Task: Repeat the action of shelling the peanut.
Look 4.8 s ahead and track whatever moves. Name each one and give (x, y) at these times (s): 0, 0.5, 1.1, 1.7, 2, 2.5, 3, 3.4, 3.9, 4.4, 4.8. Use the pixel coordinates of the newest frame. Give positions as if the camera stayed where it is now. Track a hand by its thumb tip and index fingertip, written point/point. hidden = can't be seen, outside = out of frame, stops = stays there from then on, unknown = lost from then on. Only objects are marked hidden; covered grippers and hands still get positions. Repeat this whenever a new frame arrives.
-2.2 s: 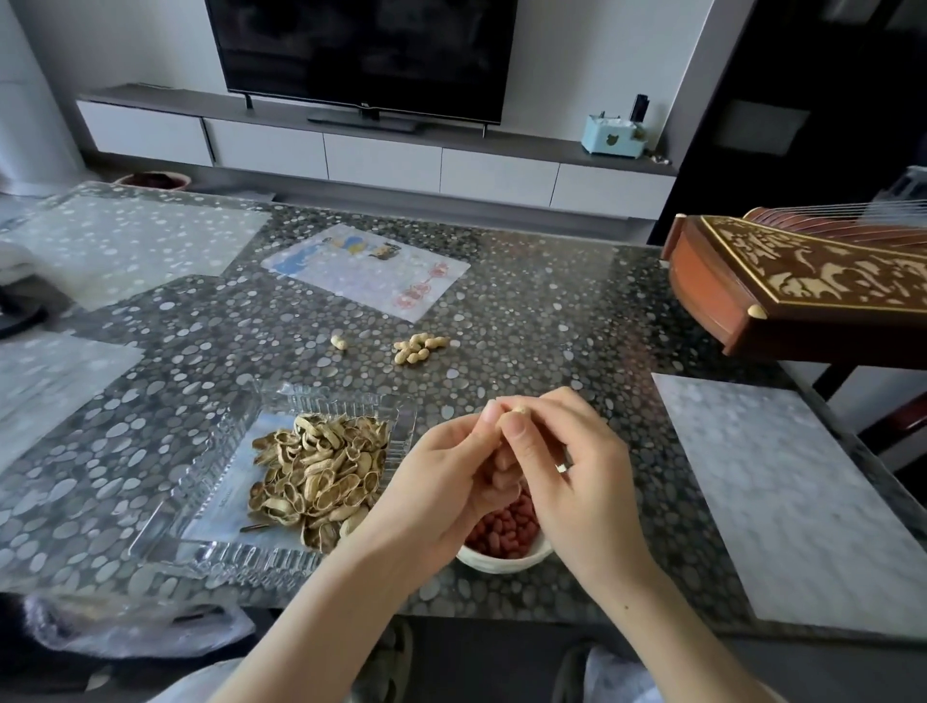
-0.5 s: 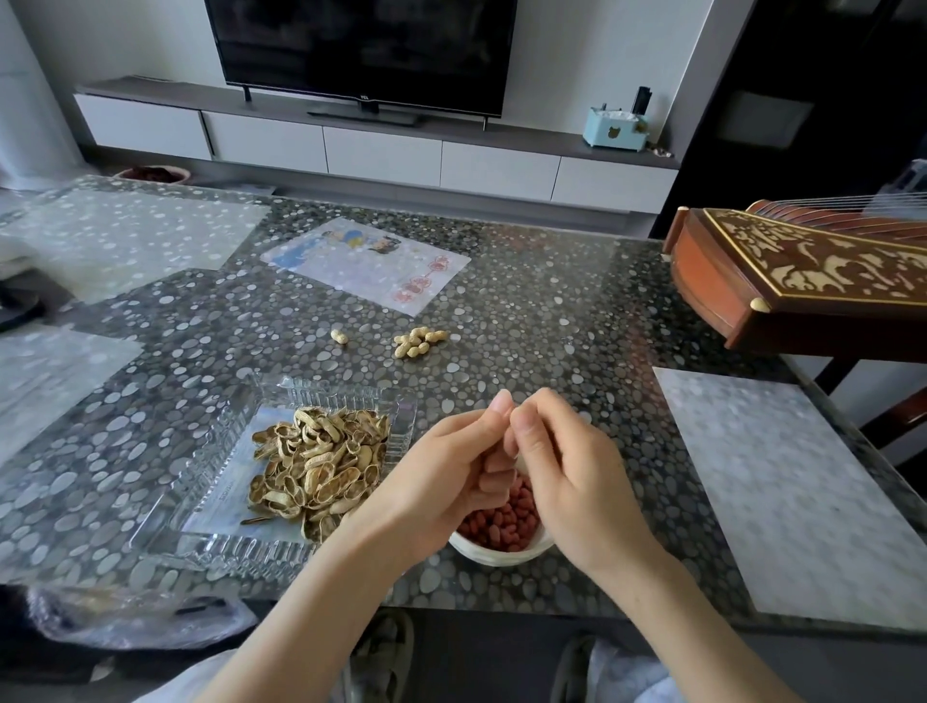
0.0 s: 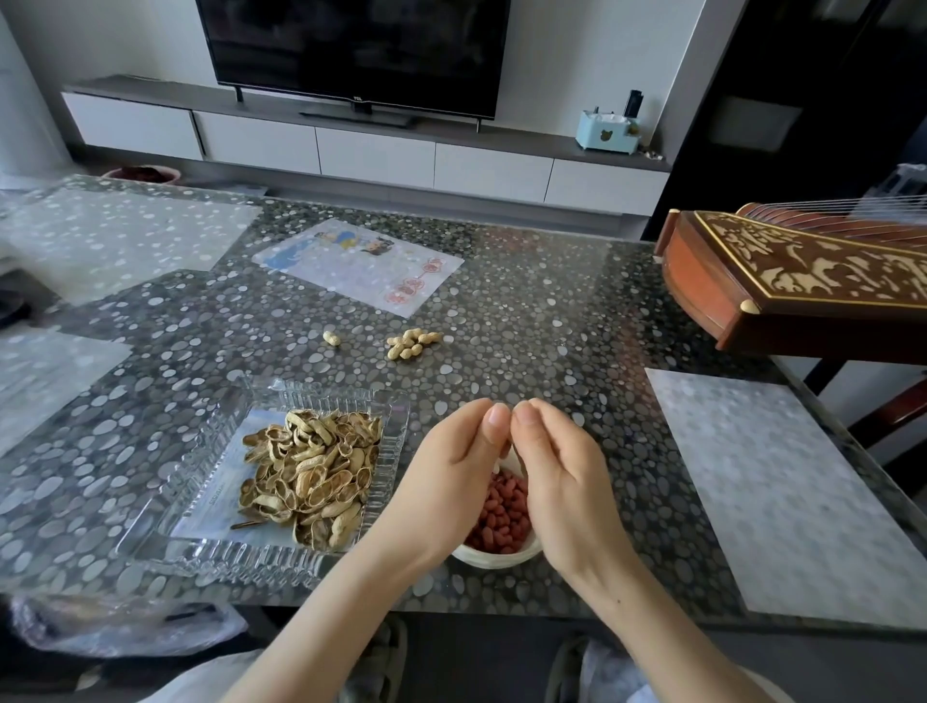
peanut in shell: (510, 422) (512, 435) (517, 424) (471, 426) (346, 440) hidden hidden hidden hidden hidden hidden
peanut in shell: (411, 351) (411, 351) (411, 351) (411, 351) (411, 351) (414, 351) (406, 354) (454, 401) (509, 410) (516, 430) (505, 423)
left hand: (513, 404)/(517, 452) (510, 415)/(514, 464) (492, 416)/(483, 461) (367, 382)/(365, 422) (300, 396)/(295, 445) (270, 353)/(248, 406) (315, 339)/(319, 389) (444, 369)/(438, 410) (511, 391)/(510, 438) (512, 410)/(517, 449) (488, 409)/(471, 457)
right hand: (516, 399)/(500, 452) (518, 411)/(482, 437) (528, 397)/(517, 449) (474, 411)/(470, 425) (339, 442)/(344, 440) (429, 348)/(416, 334) (405, 359)/(411, 355) (438, 403)/(462, 411) (512, 389)/(491, 442) (523, 395)/(523, 456) (512, 400)/(516, 458)

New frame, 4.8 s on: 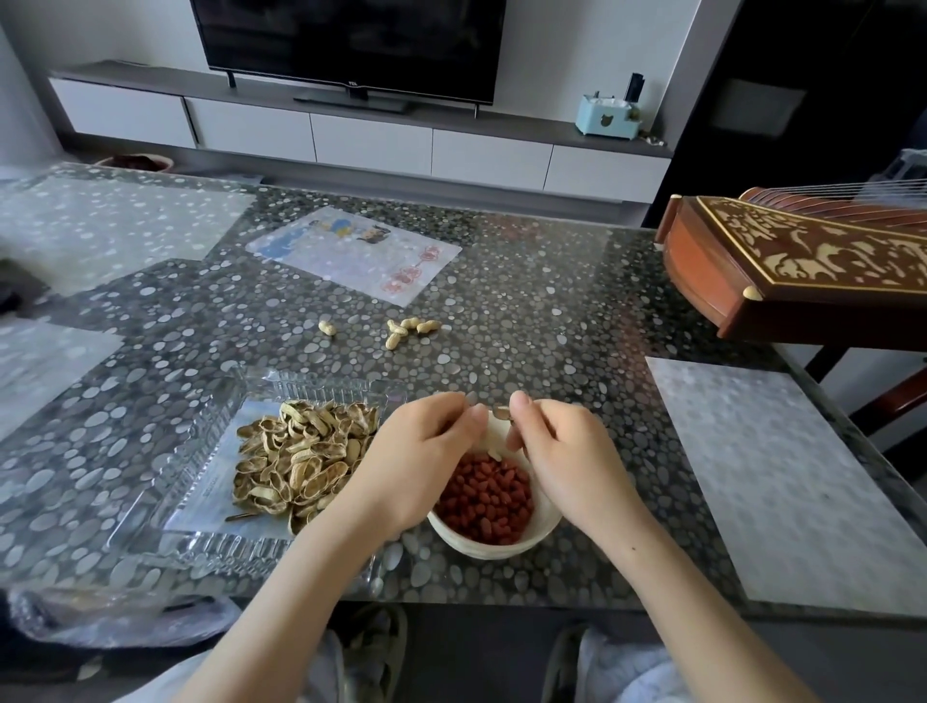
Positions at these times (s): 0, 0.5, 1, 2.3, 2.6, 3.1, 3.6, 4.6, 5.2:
peanut in shell: (503, 413) (456, 403) hidden hidden hidden hidden hidden hidden hidden
peanut in shell: (394, 341) (394, 341) (394, 341) (449, 405) (480, 393) (492, 420) (492, 423) (506, 415) (506, 432)
left hand: (485, 399)/(468, 448) (350, 374)/(346, 408) (271, 372)/(261, 377) (432, 384)/(437, 424) (471, 386)/(491, 424) (501, 412)/(495, 409) (498, 399)/(487, 444) (500, 400)/(512, 448) (479, 402)/(457, 448)
right hand: (510, 389)/(514, 448) (464, 390)/(454, 416) (356, 365)/(350, 363) (442, 395)/(426, 409) (471, 383)/(456, 402) (468, 427)/(466, 437) (486, 417)/(482, 451) (514, 397)/(525, 449) (505, 422)/(527, 468)

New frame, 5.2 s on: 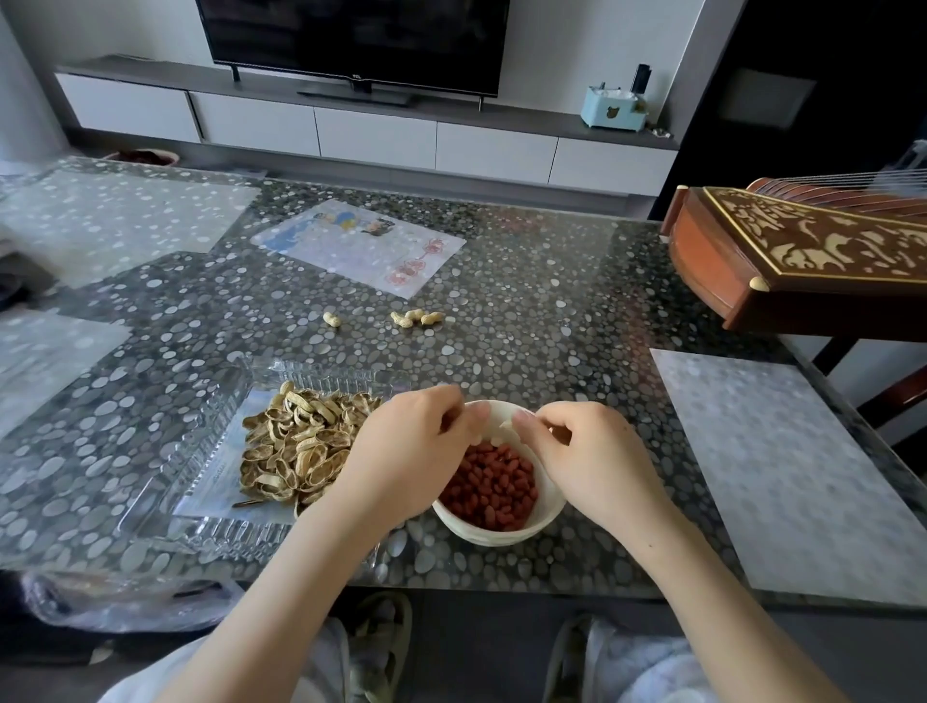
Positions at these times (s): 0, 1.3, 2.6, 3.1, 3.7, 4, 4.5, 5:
peanut in shell: (432, 319) (435, 319) (516, 377) (501, 398) (503, 396) (504, 399) (528, 395) (533, 382)
left hand: (483, 390)/(461, 436) (250, 324)/(260, 339) (507, 393)/(500, 402) (511, 371)/(486, 405) (509, 362)/(504, 420) (499, 366)/(503, 417) (503, 369)/(515, 429) (472, 376)/(437, 420)
right hand: (509, 410)/(531, 456) (440, 324)/(441, 311) (513, 365)/(489, 389) (488, 402)/(475, 426) (504, 385)/(495, 441) (517, 378)/(486, 416) (535, 380)/(543, 429) (536, 377)/(544, 431)

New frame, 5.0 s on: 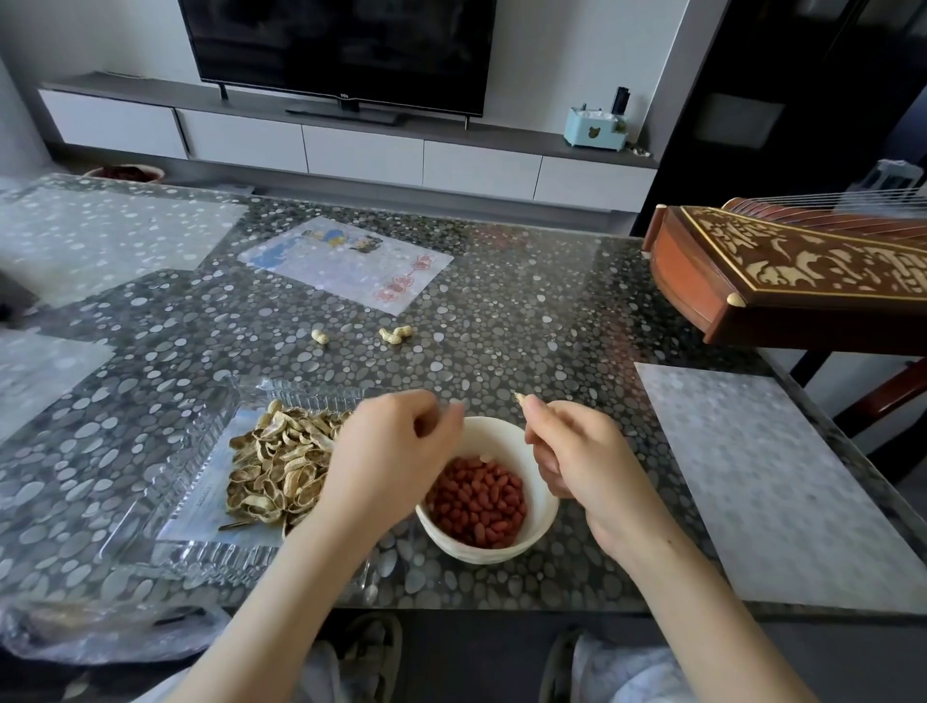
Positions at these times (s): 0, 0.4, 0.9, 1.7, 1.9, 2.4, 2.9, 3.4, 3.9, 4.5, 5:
peanut in shell: (520, 399) (349, 416) hidden hidden hidden hidden hidden hidden hidden hidden hidden
long peanut in shell: (390, 336) (390, 336) (390, 336) (363, 360) (401, 399) (482, 412) (503, 401) (489, 407) (504, 410) (515, 414) (375, 417)
left hand: (460, 394)/(427, 437) (266, 387)/(250, 432) (234, 347)/(205, 405) (315, 333)/(321, 382) (385, 363)/(397, 424) (492, 390)/(469, 434) (506, 394)/(511, 422) (508, 396)/(492, 439) (499, 407)/(508, 438) (477, 414)/(457, 455) (304, 389)/(289, 433)
right hand: (523, 394)/(531, 447) (350, 415)/(355, 421) (411, 336)/(405, 329) (365, 350)/(342, 372) (417, 382)/(408, 422) (484, 394)/(479, 445) (495, 414)/(511, 426) (501, 402)/(468, 429) (514, 389)/(500, 448) (525, 397)/(537, 456) (382, 401)/(399, 440)

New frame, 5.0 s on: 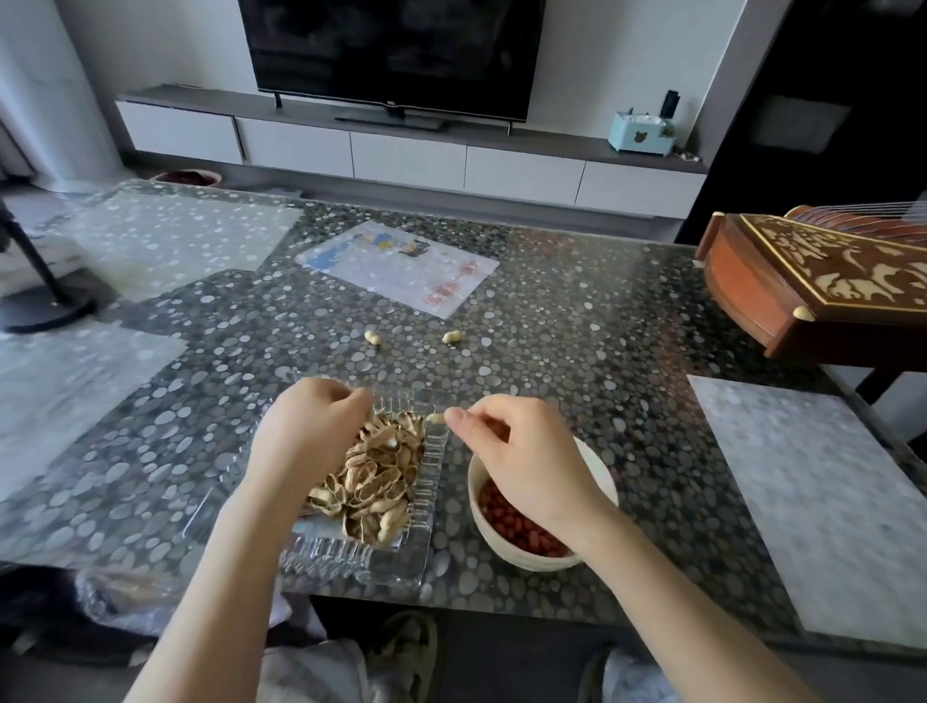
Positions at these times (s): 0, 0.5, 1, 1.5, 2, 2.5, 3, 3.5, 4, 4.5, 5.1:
small peanut in shell: (452, 336) (452, 336) (439, 328) (514, 430) (556, 437) (544, 426) (535, 427) (552, 422) (562, 433) (585, 428) (377, 440)
left hand: (366, 388)/(352, 430) (315, 345)/(296, 398) (352, 331)/(351, 378) (516, 405)/(504, 448) (579, 410)/(546, 454) (548, 403)/(550, 441) (544, 397)/(528, 449) (562, 397)/(575, 449) (556, 405)/(567, 454) (530, 400)/(497, 447) (337, 378)/(320, 421)
right hand: (446, 404)/(459, 443) (467, 343)/(453, 324) (434, 326)/(446, 333) (492, 437)/(509, 457) (554, 429)/(554, 468) (547, 419)/(554, 468) (533, 415)/(531, 475) (557, 402)/(526, 472) (570, 391)/(554, 477) (585, 382)/(597, 462) (371, 433)/(396, 437)

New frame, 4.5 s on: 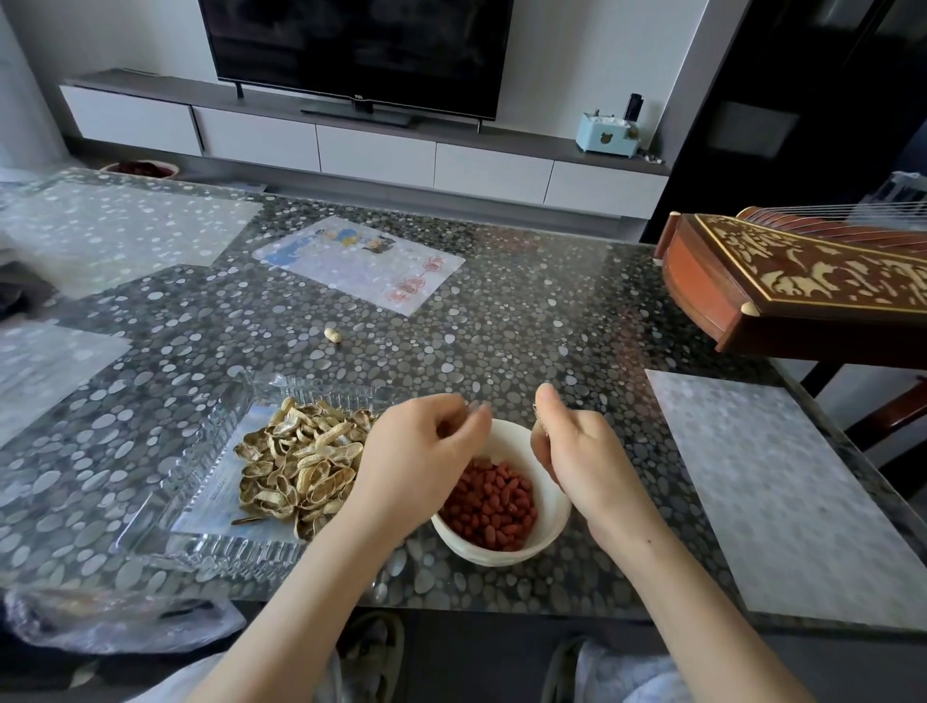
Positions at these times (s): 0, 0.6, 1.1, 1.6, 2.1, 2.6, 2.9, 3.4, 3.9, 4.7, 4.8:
small peanut in shell: (539, 422) (328, 439) hidden hidden hidden hidden hidden hidden hidden hidden hidden
small peanut in shell: (333, 335) (333, 335) (329, 333) (319, 319) (430, 392) (516, 415) (506, 434) (502, 418) (515, 424) (567, 400) (556, 397)
left hand: (485, 395)/(451, 444) (289, 376)/(272, 421) (227, 347)/(201, 394) (246, 325)/(242, 362) (436, 372)/(447, 404) (489, 373)/(499, 451) (513, 420)/(489, 462) (505, 393)/(489, 439) (515, 391)/(515, 443) (491, 385)/(461, 431) (461, 373)/(438, 425)
right hand: (539, 377)/(550, 456) (322, 432)/(350, 435) (336, 329)/(342, 320) (327, 318)/(330, 328) (430, 386)/(424, 400) (499, 406)/(503, 439) (489, 440)/(486, 446) (496, 415)/(486, 454) (532, 396)/(530, 460) (568, 386)/(576, 433) (558, 380)/(556, 434)

